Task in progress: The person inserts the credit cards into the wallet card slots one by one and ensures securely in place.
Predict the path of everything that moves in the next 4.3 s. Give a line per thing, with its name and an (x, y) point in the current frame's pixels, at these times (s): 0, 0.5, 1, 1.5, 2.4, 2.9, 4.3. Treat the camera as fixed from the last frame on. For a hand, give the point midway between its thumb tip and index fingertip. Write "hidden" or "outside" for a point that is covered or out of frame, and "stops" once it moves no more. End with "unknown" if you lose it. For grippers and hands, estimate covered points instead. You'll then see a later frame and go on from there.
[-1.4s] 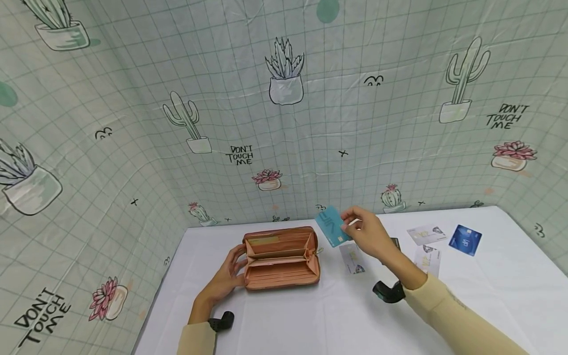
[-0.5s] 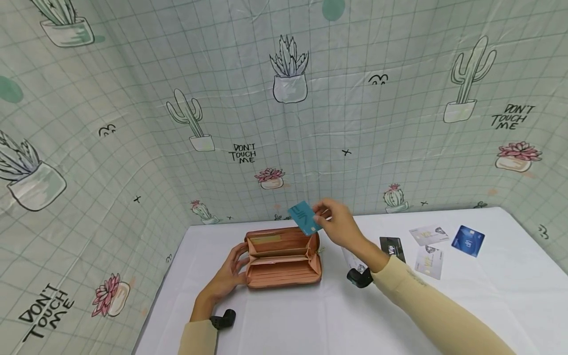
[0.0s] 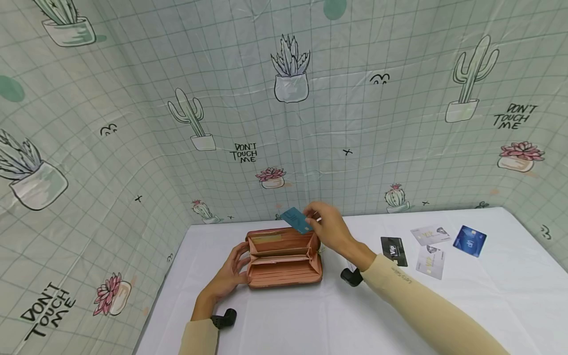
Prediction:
teal credit card: (297, 220) (298, 224) (299, 227) (297, 229) (296, 232) stops
right hand: (307, 217) (308, 220) (306, 223) (304, 225) (301, 230) (301, 230) (357, 234)

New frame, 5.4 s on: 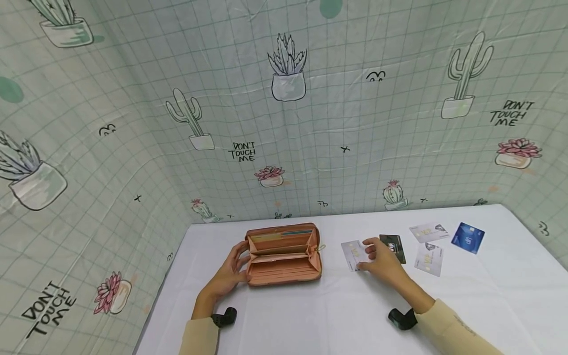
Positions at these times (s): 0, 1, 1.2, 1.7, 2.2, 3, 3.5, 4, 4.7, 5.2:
silver credit card: (355, 255) (346, 255) (348, 258) (349, 237) (336, 222) (304, 223) (297, 225) (298, 224) (296, 229) (294, 231)
right hand: (361, 253) (353, 256) (355, 252) (358, 234) (345, 219) (315, 219) (307, 221) (307, 219) (305, 225) (302, 229)

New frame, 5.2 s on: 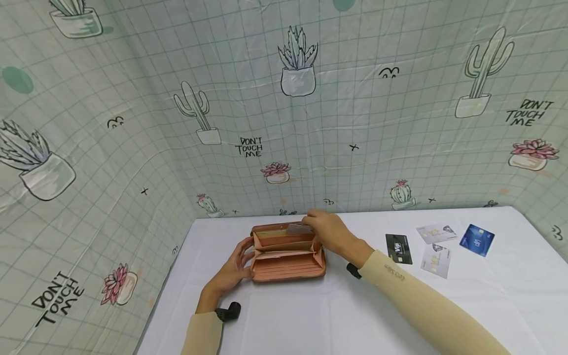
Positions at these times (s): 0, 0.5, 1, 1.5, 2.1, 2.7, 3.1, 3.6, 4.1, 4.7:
right hand: (308, 226) (307, 231) (308, 224) (305, 231) (307, 225) (307, 221) (309, 221) (309, 224) (307, 227) (320, 226)

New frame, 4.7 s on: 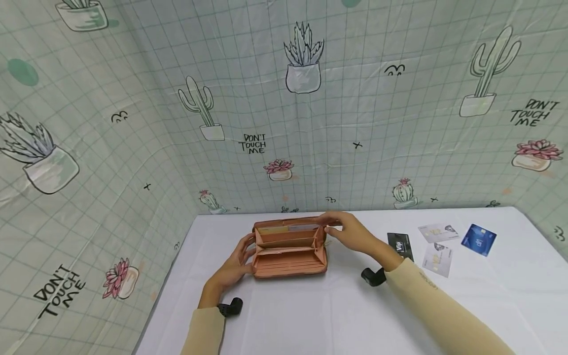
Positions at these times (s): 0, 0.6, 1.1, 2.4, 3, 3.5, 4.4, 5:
peach zip wallet: (290, 248) (290, 248) (291, 248) (311, 248) (311, 250) (315, 258) (321, 260) (326, 261)
left hand: (260, 249) (260, 249) (262, 249) (281, 253) (280, 241) (290, 248) (297, 252) (302, 253)
right hand: (323, 224) (381, 231) (395, 242) (360, 247) (355, 246) (356, 234) (353, 260) (356, 271)

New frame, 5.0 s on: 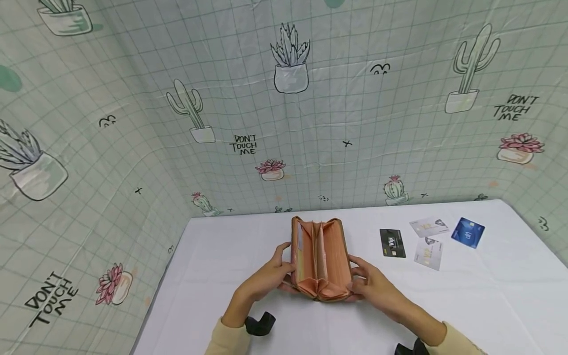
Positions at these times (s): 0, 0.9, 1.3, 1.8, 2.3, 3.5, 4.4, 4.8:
peach zip wallet: (319, 258) (319, 258) (317, 255) (316, 252) (315, 252) (311, 254) (312, 245) (311, 246)
left hand: (295, 252) (282, 232) (280, 236) (279, 244) stops
right hand: (349, 268) (349, 255) (351, 252) (354, 245) (350, 239) (344, 235) (341, 224) (342, 223)

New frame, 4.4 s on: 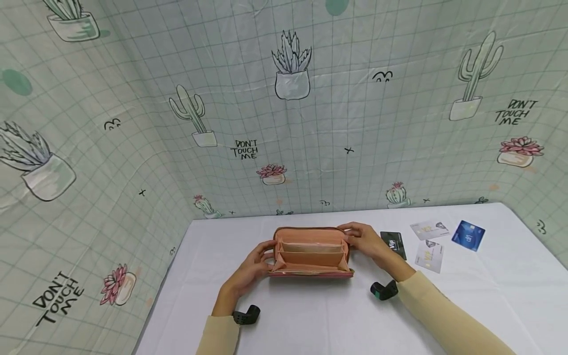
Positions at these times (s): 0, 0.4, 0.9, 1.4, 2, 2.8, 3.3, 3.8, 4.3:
peach zip wallet: (311, 252) (310, 253) (310, 255) (311, 257) (311, 258) (307, 267) stops
black VIP card: (393, 245) (393, 245) (393, 245) (393, 245) (391, 250) (380, 264) (367, 243) (334, 234) (305, 233)
left hand: (278, 253) (277, 254) (277, 255) (277, 256) (276, 257) (273, 264) stops
right hand: (341, 232) (343, 231) (369, 229) (395, 233) (392, 241) (386, 252) (375, 232) (345, 223) (318, 223)

